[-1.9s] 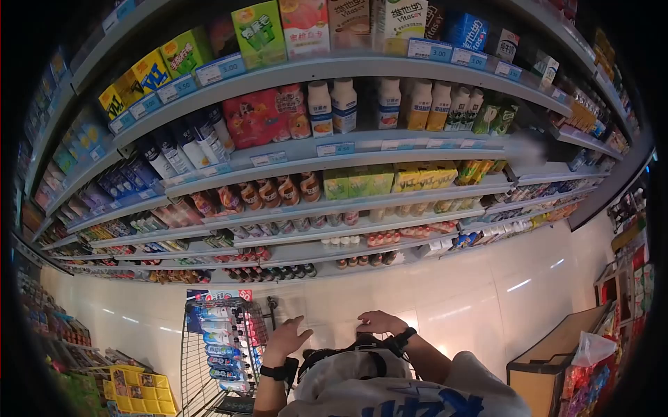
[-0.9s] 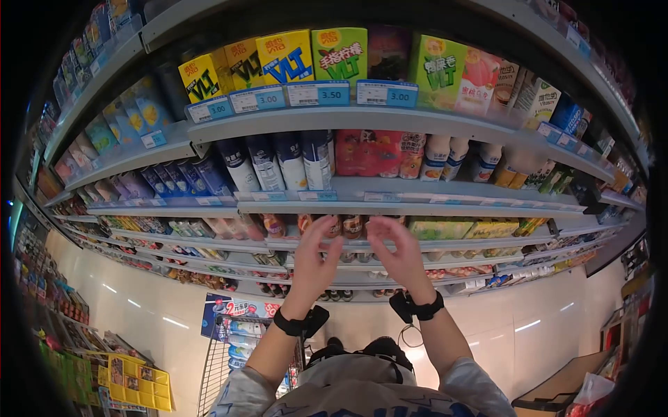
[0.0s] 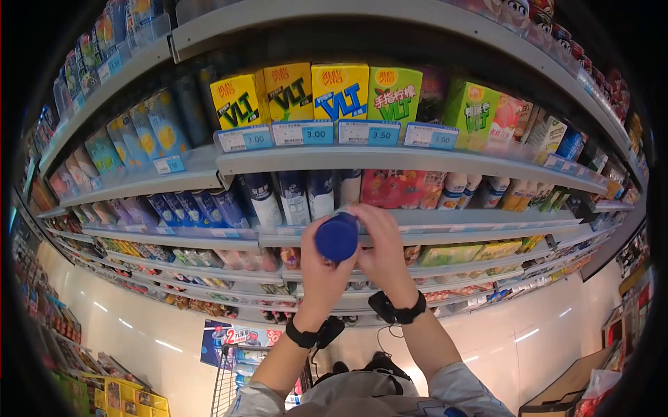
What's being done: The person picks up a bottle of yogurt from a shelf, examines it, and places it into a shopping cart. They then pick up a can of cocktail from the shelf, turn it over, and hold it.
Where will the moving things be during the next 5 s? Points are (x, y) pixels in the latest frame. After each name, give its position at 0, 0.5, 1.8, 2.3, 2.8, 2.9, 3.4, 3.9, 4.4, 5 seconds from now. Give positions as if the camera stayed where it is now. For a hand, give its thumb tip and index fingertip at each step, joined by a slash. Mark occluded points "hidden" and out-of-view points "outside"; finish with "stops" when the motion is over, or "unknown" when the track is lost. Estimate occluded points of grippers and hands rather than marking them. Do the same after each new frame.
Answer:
blue-capped white yogurt bottle with fruit picture: (338, 238) (324, 290) (335, 307) (342, 311) (331, 313) (334, 316) (332, 313) (364, 324) (344, 314) (364, 311)
left hand: (352, 248)/(327, 224) (337, 302)/(324, 282) (331, 318)/(332, 304) (342, 328)/(336, 309) (325, 325)/(324, 308) (330, 328)/(327, 312) (329, 322)/(327, 305) (355, 342)/(344, 309) (338, 315)/(318, 297) (343, 306)/(347, 288)
right hand: (351, 241)/(354, 207) (375, 296)/(344, 310) (376, 328)/(363, 314) (388, 324)/(362, 323) (379, 323)/(350, 329) (382, 324)/(354, 324) (354, 339)/(359, 311) (346, 346)/(350, 322) (345, 356)/(351, 328) (372, 330)/(374, 306)

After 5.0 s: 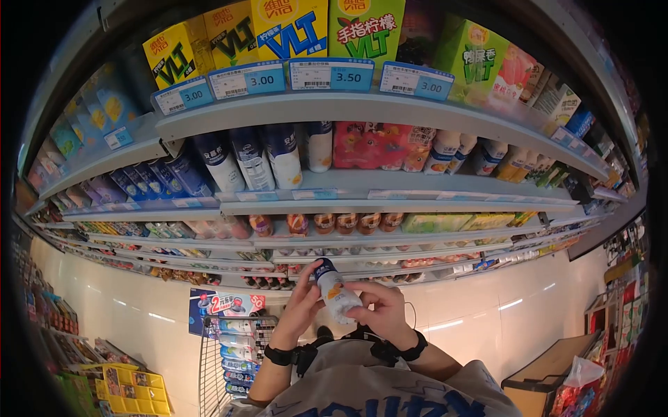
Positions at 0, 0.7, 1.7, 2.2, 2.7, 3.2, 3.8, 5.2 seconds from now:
blue-capped white yogurt bottle with fruit picture: (335, 291) (370, 299) (272, 412) (249, 378) (250, 355) (258, 352) (251, 354) hidden
left hand: (312, 284)/(318, 261) (367, 302)/(342, 284) outside/(261, 410) (254, 381)/(240, 374) (257, 357)/(244, 352) (266, 355)/(257, 353) (258, 361)/(253, 360) (305, 330)/(298, 320)
right hand: (344, 313)/(346, 285) (398, 306)/(378, 286) (286, 404)/(266, 396) (246, 365)/(251, 366) (252, 349)/(256, 351) (260, 349)/(263, 351) (252, 336)/(254, 337) (328, 310)/(319, 305)

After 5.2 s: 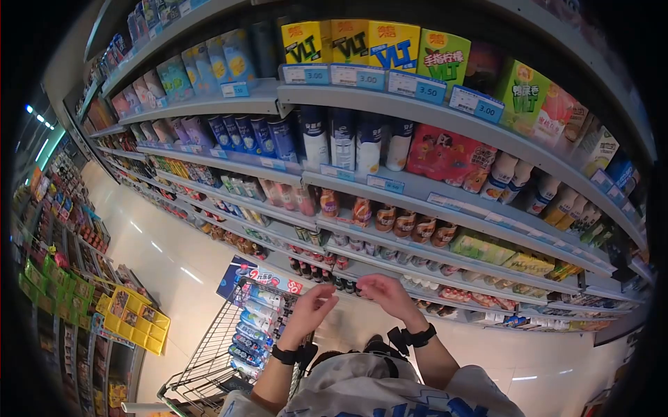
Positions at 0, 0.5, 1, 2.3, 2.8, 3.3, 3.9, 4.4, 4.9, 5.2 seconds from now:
blue-capped white yogurt bottle with fruit picture: (368, 144) (368, 144) (371, 146) (364, 215) (353, 220) (350, 222) (354, 226) (358, 222) (365, 230) (379, 245)
left hand: (337, 300)/(333, 290) (371, 177)/(363, 157) (351, 159)/(354, 144) (344, 210)/(344, 187) (339, 215)/(339, 200) (334, 220)/(340, 205) (338, 223)/(340, 204) (344, 221)/(351, 209) (353, 233)/(356, 213) (364, 245)/(367, 220)
right hand: (364, 288)/(358, 283) (401, 184)/(404, 166) (362, 157)/(387, 133) (413, 237)/(391, 229) (399, 243)/(377, 236) (393, 251)/(380, 234) (396, 255)/(378, 237) (392, 257)/(373, 242) (361, 267)/(371, 235) (360, 271)/(369, 237)

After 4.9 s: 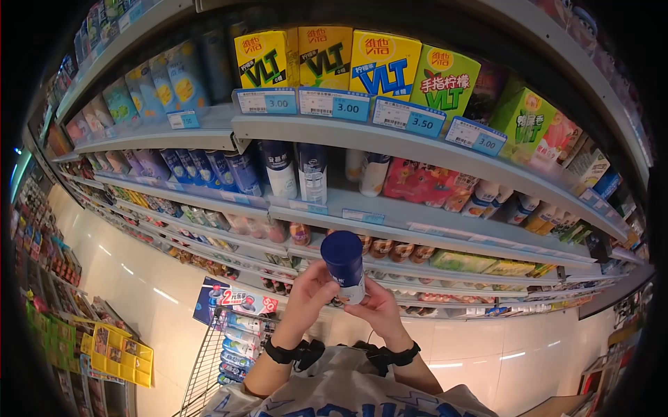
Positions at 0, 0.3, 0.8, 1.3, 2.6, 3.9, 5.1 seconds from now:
blue-capped white yogurt bottle with fruit picture: (345, 268) (362, 282) (346, 281) (359, 286) (265, 352) (242, 356) (271, 343)
left hand: (336, 284)/(337, 259) (351, 296)/(350, 268) (334, 274)/(327, 241) (336, 272)/(341, 257) (237, 350)/(227, 330) (243, 361)/(226, 353) (272, 345)/(264, 346)
right hand: (347, 310)/(352, 274) (346, 313)/(351, 275) (360, 332)/(367, 287) (366, 315)/(379, 280) (300, 374)/(284, 347) (237, 346)/(236, 354) (266, 343)/(273, 340)

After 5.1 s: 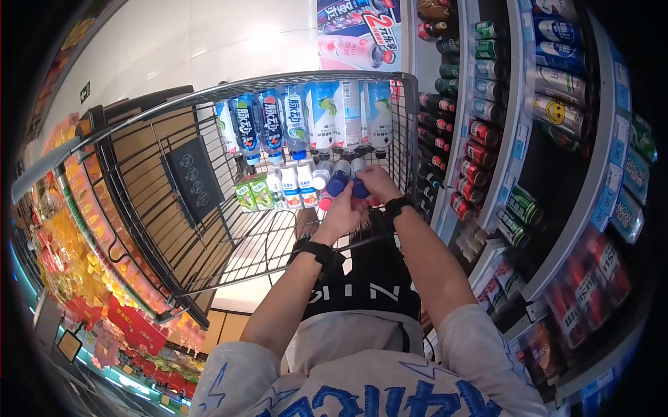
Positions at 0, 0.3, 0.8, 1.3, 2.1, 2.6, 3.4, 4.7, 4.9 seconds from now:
left hand: (363, 205)/(352, 179) (359, 207)/(346, 180) (324, 234)/(323, 219) (301, 308)/(302, 288) outside/(483, 416) outside outside outside outside
right hand: (356, 171)/(363, 171) (356, 169)/(364, 173) (386, 184)/(382, 183) (391, 312)/(390, 297) outside outside outside outside outside

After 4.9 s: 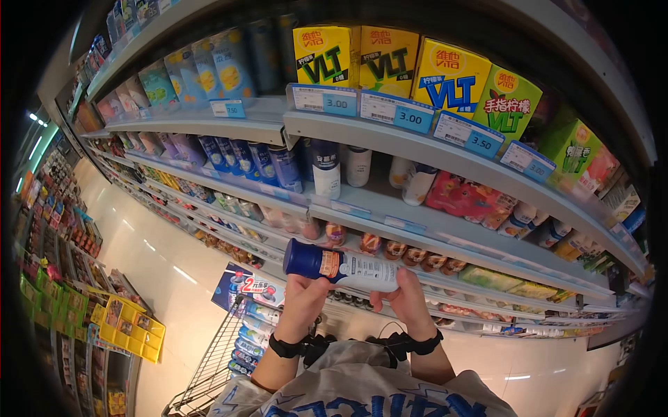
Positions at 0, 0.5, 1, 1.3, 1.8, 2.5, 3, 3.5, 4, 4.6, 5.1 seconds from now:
blue-capped plain white yogurt bottle: (341, 267) (330, 264) (329, 252) (337, 250) (334, 257) (358, 269) (363, 275) (387, 293) (339, 318) (259, 365) (244, 353)
left hand: (321, 275)/(325, 246) (321, 277)/(315, 252) (316, 260)/(310, 235) (326, 263)/(325, 238) (320, 266)/(317, 237) (348, 285)/(340, 268) (338, 258)/(345, 242) (365, 279)/(381, 275) (301, 317)/(314, 302) (219, 377)/(216, 360) (238, 370)/(227, 366)
right hand: (397, 274)/(372, 270) (395, 269)/(367, 258) (376, 279)/(367, 254) (373, 279)/(362, 255) (365, 296)/(359, 267) (356, 314)/(356, 285) (367, 327)/(381, 274) (392, 310)/(403, 269) (364, 346)/(356, 308) (285, 367)/(274, 356) (243, 344)/(240, 351)

